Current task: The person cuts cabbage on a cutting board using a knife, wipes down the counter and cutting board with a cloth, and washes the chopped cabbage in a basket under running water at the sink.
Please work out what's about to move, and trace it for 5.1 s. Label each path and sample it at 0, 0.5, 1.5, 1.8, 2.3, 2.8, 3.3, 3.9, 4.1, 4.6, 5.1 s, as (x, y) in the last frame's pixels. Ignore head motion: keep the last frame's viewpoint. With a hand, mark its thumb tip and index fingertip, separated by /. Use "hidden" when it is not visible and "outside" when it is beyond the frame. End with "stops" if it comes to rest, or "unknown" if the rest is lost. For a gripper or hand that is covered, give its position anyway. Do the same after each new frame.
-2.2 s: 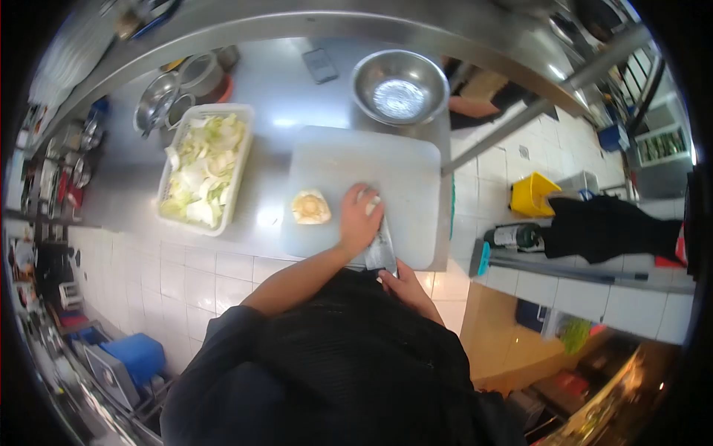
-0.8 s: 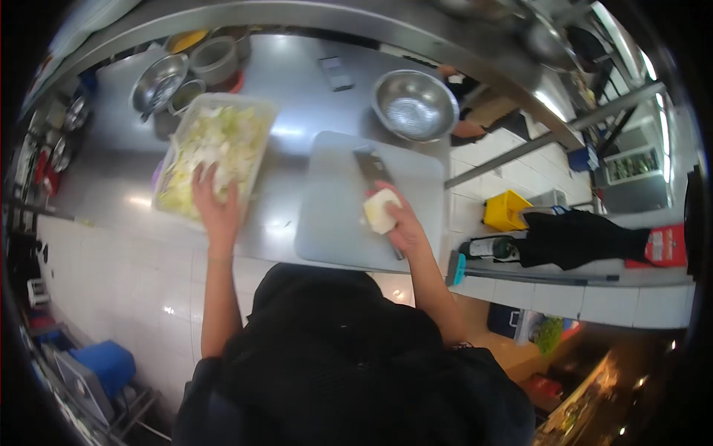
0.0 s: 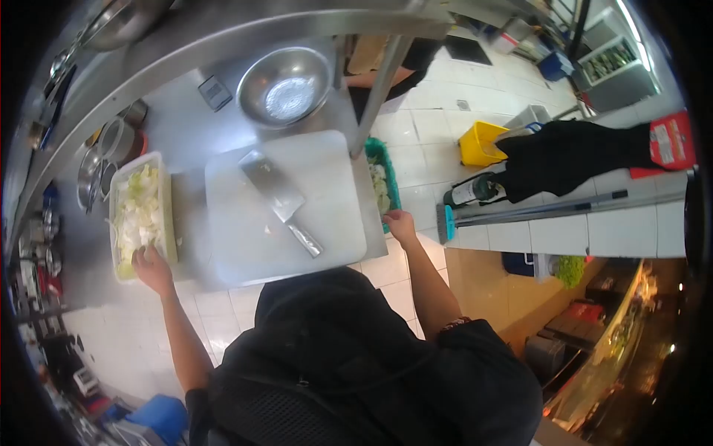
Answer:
steel cleaver: (278, 196) (277, 190) (288, 237) (268, 227) (394, 195) (432, 223) (448, 224) (459, 216) (465, 242) (464, 237) (355, 213)
left hand: (149, 245)/(141, 246) (206, 244)/(191, 237) (165, 212)/(157, 197) (168, 210)/(165, 194) (286, 204)/(273, 182) (430, 230)/(432, 205) (413, 198)/(413, 183) (441, 227)/(437, 195) (435, 227)/(433, 194) (415, 208)/(402, 191) (227, 239)/(222, 236)
right hand: (385, 217)/(390, 209) (291, 242)/(285, 215) (297, 279)/(298, 256) (275, 266)/(275, 251) (398, 228)/(403, 222) (435, 249)/(442, 241) (450, 242)/(445, 237) (461, 243)/(456, 234) (473, 258)/(462, 251) (479, 263)/(468, 254) (397, 252)/(386, 235)

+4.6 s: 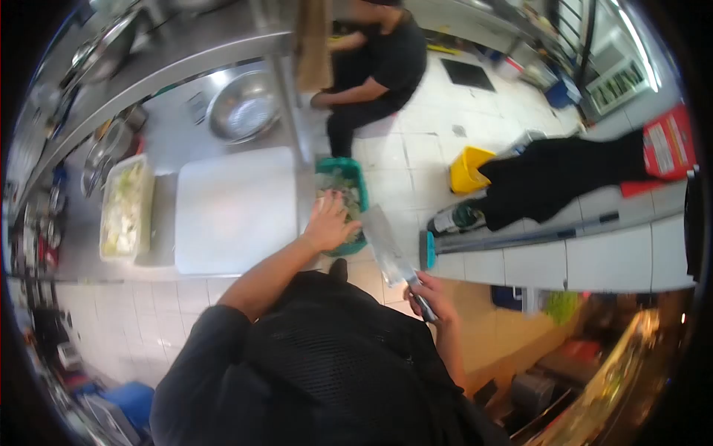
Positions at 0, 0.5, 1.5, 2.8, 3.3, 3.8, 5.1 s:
steel cleaver: (393, 256) (268, 224) (183, 215) stops
white basket of chopped cabbage: (127, 210) (127, 210) (126, 287) (162, 363) (126, 322) (104, 252) (109, 239)
purple cloth: hidden hidden hidden (106, 246) (175, 213) (140, 225) (156, 308)
left hand: (355, 225)/(346, 208) (181, 234)/(181, 232) (136, 347)/(134, 344) (192, 394)/(189, 393) (140, 364)/(139, 357) (104, 299)/(103, 295) (87, 299)/(95, 296)
right hand: (413, 288)/(405, 277) (317, 264)/(311, 247) (156, 226)/(154, 218) (105, 246)/(95, 239) (172, 212)/(170, 197) (144, 220)/(138, 208) (153, 299)/(157, 293)

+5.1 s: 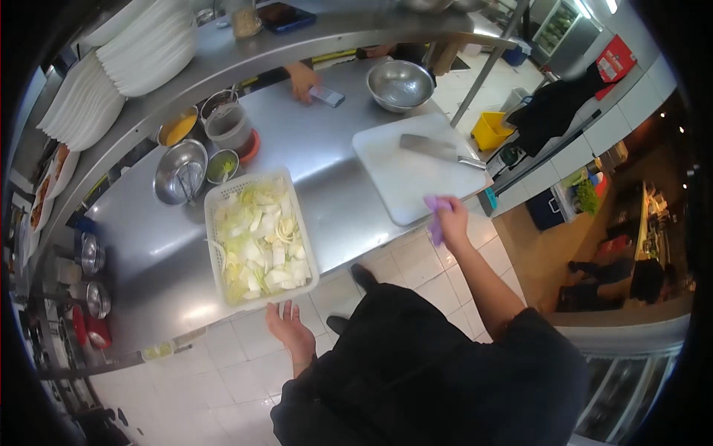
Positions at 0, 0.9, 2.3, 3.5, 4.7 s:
steel cleaver: (438, 149) (443, 137) (498, 123) (498, 143) (430, 150)
purple cloth: (437, 217) (406, 175) (417, 115) (510, 150) (465, 296)
left hand: (269, 305)/(274, 300) (421, 175)/(408, 168) (424, 120)/(420, 117) (508, 156)/(512, 148) (461, 294)/(455, 305)
right hand: (437, 205)/(435, 201) (466, 150)/(452, 139) (517, 147)/(509, 138) (520, 165)/(515, 160) (446, 170)/(436, 163)

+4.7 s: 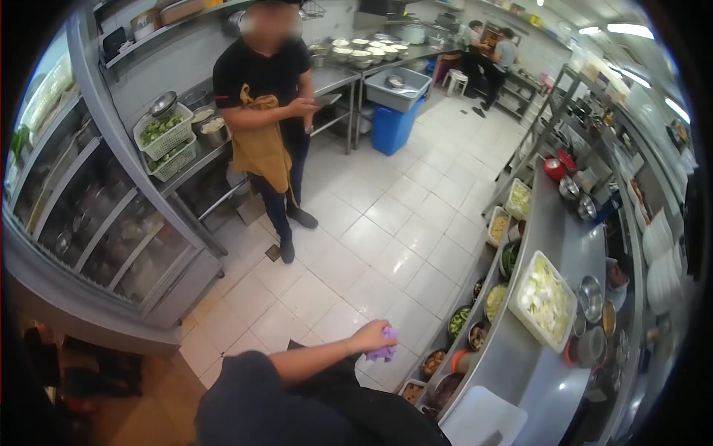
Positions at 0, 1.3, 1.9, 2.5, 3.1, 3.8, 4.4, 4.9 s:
white basket of chopped cabbage: (545, 301) (528, 298) (441, 214) (296, 151) (272, 104) (257, 133) (250, 129) (250, 129)
purple cloth: (383, 345) (484, 336) hidden hidden hidden hidden hidden hidden
left hand: (396, 343)/(389, 331) (499, 287)/(503, 280) (390, 228)/(395, 217) (273, 177)/(268, 171) (258, 124)/(254, 121) (245, 113)/(244, 122) (243, 99)/(243, 104) (244, 85)/(244, 87)
right hand: (460, 442)/(471, 440) (483, 348)/(490, 337) (497, 303)/(506, 302) (404, 207)/(407, 208) (291, 104)/(290, 108) (269, 130)/(270, 132) (236, 80)/(239, 78) (261, 104)/(260, 106)

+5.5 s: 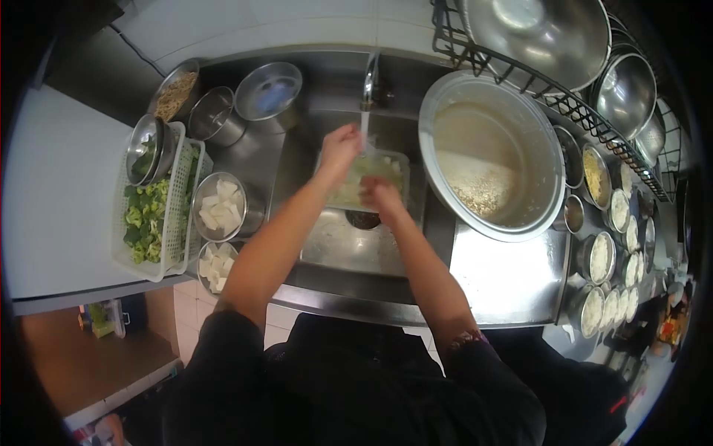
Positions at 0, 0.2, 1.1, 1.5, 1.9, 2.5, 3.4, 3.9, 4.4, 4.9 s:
white basket of chopped cabbage: (363, 181) (363, 181) (363, 181) (363, 181) (363, 181) (364, 181) (341, 196) stops
left hand: (362, 138)/(360, 134) (326, 205)/(327, 196) (294, 278)/(287, 281) (294, 278)/(287, 281) (295, 279)/(288, 279) (295, 277)/(289, 278) (320, 246)/(318, 229) (319, 241)/(315, 223) stops
right hand: (366, 183)/(363, 180) (355, 136)/(355, 134) (356, 176)/(354, 163) (325, 195)/(326, 172) (348, 192)/(344, 175) (368, 202)/(366, 204) (341, 178)/(353, 148) (347, 183)/(350, 162) (363, 174)/(361, 156) (349, 196)/(336, 171)

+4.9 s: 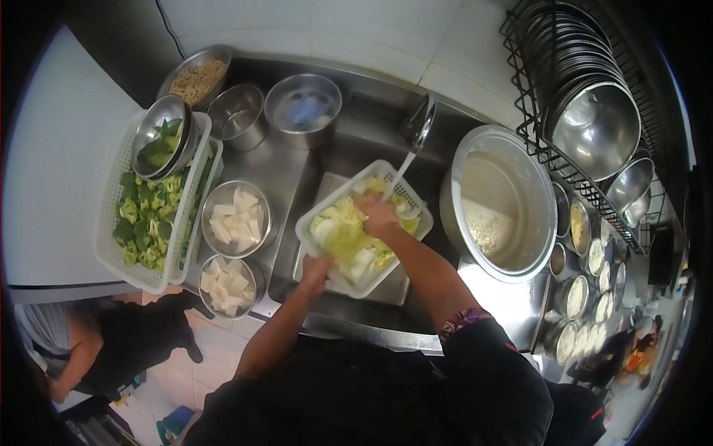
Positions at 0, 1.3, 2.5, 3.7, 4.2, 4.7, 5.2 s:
white basket of chopped cabbage: (363, 229) (352, 209) (363, 218) stops
right hand: (365, 225)/(355, 199) (381, 191)/(377, 171) (361, 251)/(347, 222) (349, 216)/(356, 199) (362, 206)/(372, 187) (358, 243)/(356, 207) (372, 217)/(362, 197)

